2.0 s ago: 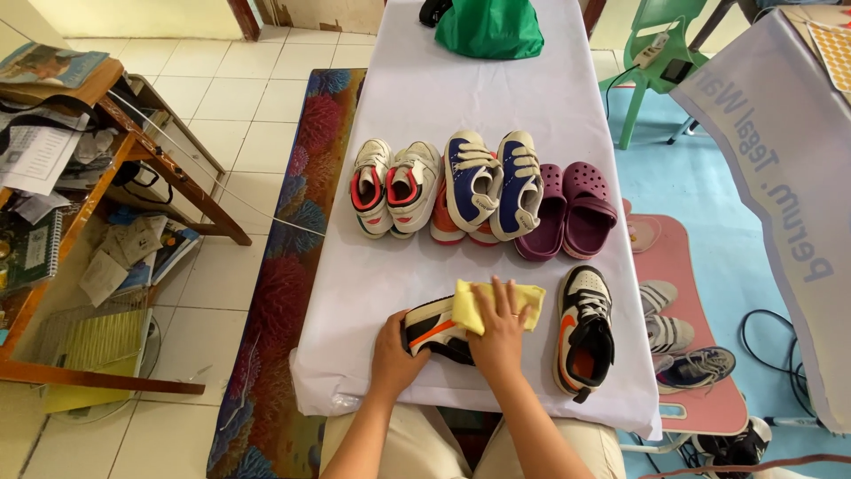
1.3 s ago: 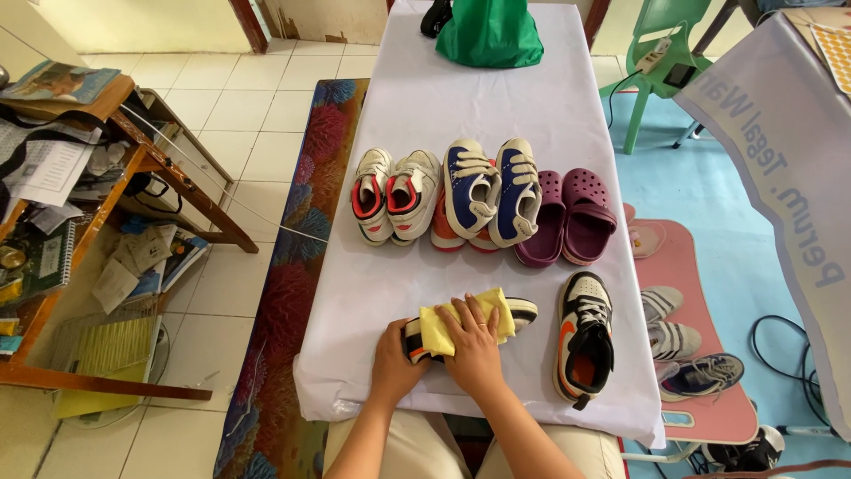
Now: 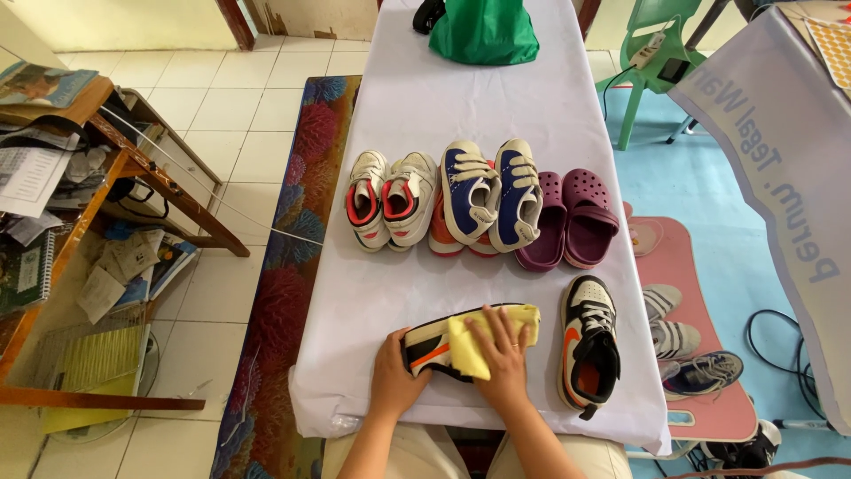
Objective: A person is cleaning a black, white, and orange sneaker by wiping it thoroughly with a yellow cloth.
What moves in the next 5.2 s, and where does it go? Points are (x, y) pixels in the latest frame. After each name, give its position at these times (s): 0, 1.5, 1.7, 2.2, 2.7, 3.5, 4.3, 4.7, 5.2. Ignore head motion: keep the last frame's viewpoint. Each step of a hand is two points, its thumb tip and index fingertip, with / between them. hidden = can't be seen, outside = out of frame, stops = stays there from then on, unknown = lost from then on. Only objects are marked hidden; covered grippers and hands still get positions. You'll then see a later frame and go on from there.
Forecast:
yellow cloth: (489, 337) (471, 332) (507, 322) (520, 317) (444, 348) (501, 326) (524, 322) (521, 325) (466, 332)
right hand: (479, 364)/(468, 320) (457, 361)/(443, 315) (490, 354)/(486, 302) (516, 343)/(519, 299) (436, 380)/(416, 336) (486, 358)/(478, 307) (519, 337)/(522, 303) (518, 341)/(521, 304) (450, 366)/(436, 322)

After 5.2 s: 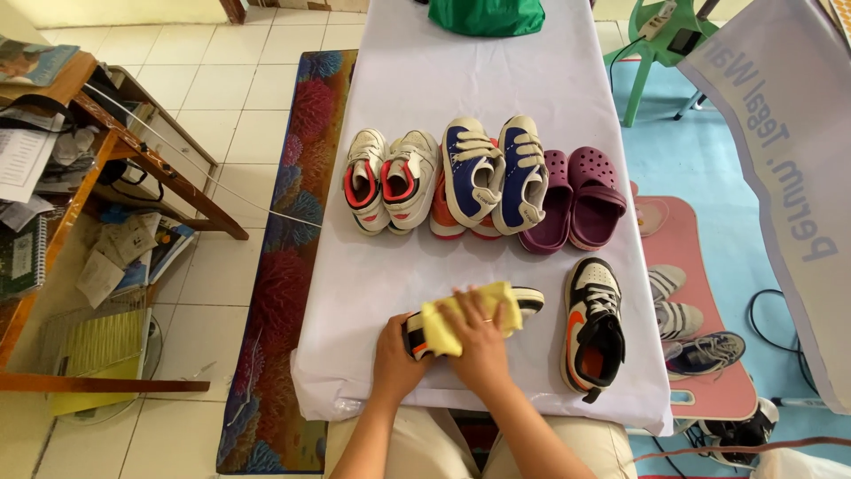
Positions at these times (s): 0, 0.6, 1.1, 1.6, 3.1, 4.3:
yellow cloth: (469, 315) (480, 321) (517, 310) (524, 311) (470, 317) (512, 318)
right hand: (452, 349)/(438, 305) (465, 349)/(454, 305) (504, 333)/(509, 290) (518, 323)/(526, 291) (452, 345)/(444, 301) (503, 339)/(508, 299)

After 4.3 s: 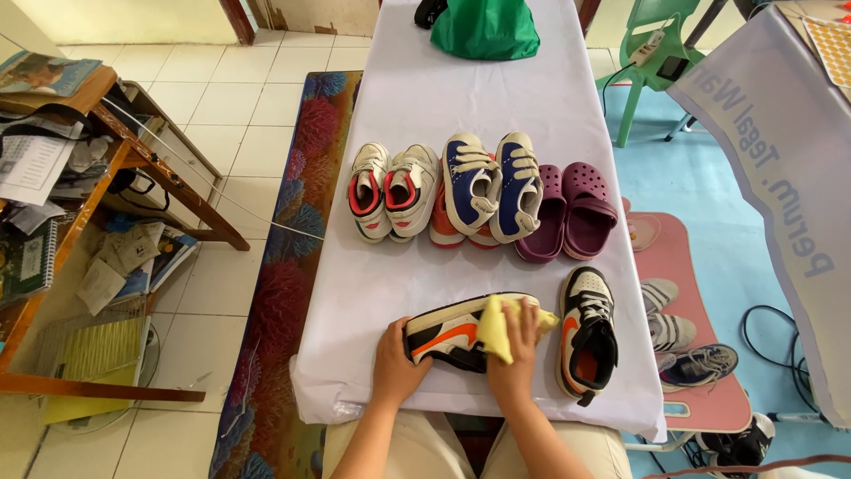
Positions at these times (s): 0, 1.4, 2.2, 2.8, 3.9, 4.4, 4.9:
yellow cloth: (508, 325) (512, 305) (449, 329) (513, 307) (454, 333) (452, 342) (455, 342)
right hand: (499, 345)/(504, 305) (495, 328)/(494, 283) (431, 354)/(423, 316) (500, 329)/(505, 290) (443, 357)/(427, 319) (446, 364)/(425, 331) (452, 367)/(428, 332)

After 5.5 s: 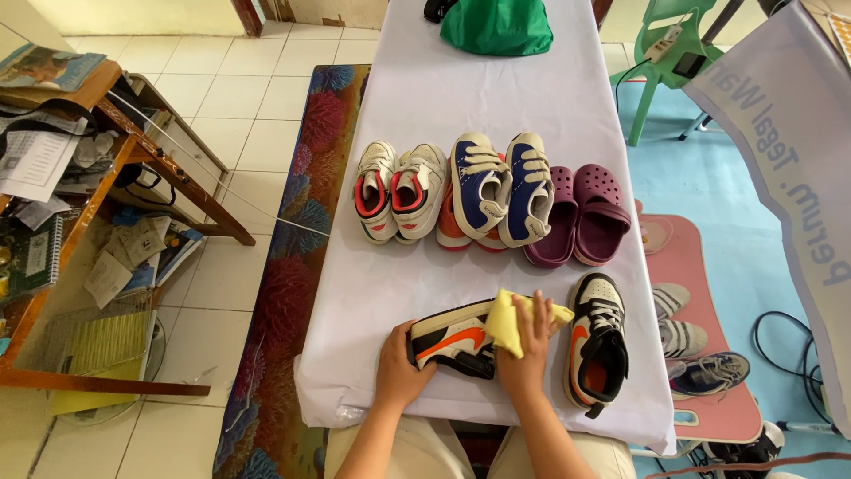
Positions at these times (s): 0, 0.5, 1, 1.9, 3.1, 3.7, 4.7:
yellow cloth: (519, 319) (513, 316) (446, 347) (540, 318) (520, 324) (520, 310) (447, 351)
right hand: (510, 341)/(515, 300) (482, 340)/(492, 296) (439, 371)/(419, 335) (527, 324)/(552, 299) (510, 347)/(514, 302) (497, 332)/(503, 290) (440, 372)/(419, 349)

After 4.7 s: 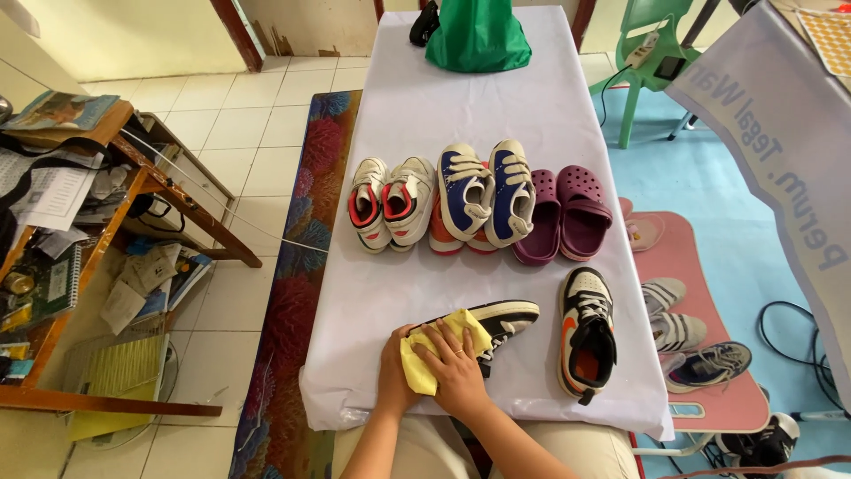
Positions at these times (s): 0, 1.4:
yellow cloth: (441, 349) (512, 312)
right hand: (436, 370)/(415, 348) (499, 332)/(501, 296)

